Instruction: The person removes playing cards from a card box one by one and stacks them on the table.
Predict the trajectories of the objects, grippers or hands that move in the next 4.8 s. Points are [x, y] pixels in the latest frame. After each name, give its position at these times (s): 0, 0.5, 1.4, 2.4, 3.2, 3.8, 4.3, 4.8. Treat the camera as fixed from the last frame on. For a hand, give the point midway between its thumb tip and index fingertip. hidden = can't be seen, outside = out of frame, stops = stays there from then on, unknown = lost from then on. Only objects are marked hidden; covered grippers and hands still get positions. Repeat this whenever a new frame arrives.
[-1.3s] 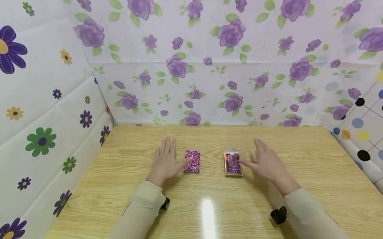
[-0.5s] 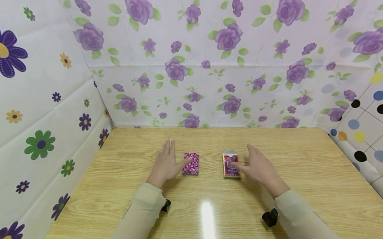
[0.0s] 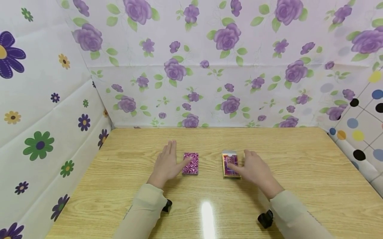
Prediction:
purple playing card box: [231, 165] [231, 165] [231, 163] [237, 155] [233, 154] [228, 154] stops
right hand: [234, 156] [231, 163] [230, 172] [241, 159] [238, 155] [234, 155] stops

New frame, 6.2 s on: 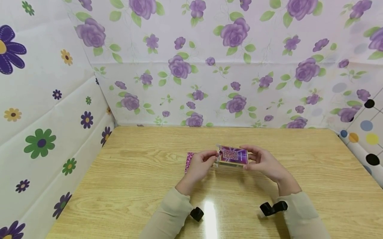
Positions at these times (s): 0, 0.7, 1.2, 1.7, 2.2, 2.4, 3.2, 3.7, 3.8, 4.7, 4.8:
left hand: [214, 154] [215, 154] [216, 154] [215, 154] [214, 154] [213, 154] [210, 153] [208, 151] [208, 151] [204, 149] [204, 148]

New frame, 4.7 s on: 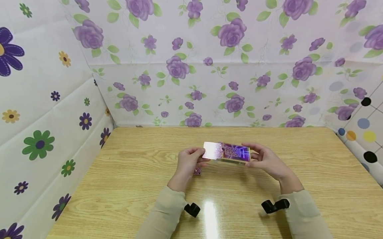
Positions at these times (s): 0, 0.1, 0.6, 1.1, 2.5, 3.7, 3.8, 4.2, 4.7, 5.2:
pink patterned playing card: [214, 151] [214, 151] [212, 150] [211, 150] [203, 149] [193, 154] [193, 154] [190, 156] stops
left hand: [203, 149] [202, 148] [200, 147] [198, 147] [189, 146] [180, 147] [180, 147] [179, 146] [179, 146] [182, 146]

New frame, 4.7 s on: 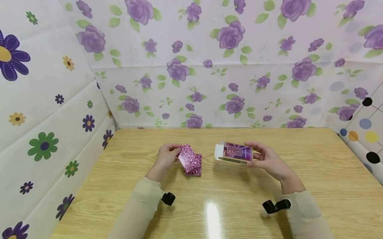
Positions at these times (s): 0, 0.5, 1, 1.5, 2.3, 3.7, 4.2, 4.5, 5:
pink patterned playing card: [188, 158] [190, 158] [191, 160] [192, 162] [193, 163] [194, 164] stops
left hand: [180, 147] [183, 147] [186, 149] [188, 149] [190, 151] stops

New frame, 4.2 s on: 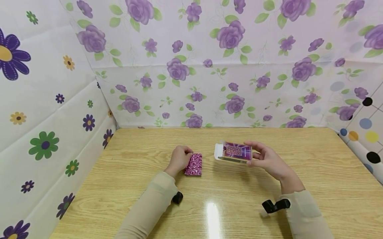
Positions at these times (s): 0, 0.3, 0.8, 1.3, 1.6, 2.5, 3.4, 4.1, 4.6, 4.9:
pink patterned playing card: [194, 164] [195, 165] [196, 165] [199, 171] stops
left hand: [191, 152] [191, 152] [191, 151] [190, 148] [191, 147] [198, 145] [205, 144] [210, 144] [212, 147] [213, 148]

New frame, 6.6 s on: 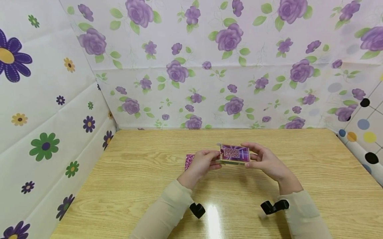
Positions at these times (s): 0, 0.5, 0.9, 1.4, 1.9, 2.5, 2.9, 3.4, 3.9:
left hand: [217, 152] [219, 152] [218, 152] [217, 152] [214, 152] [210, 152] [209, 150] [207, 150] [205, 149]

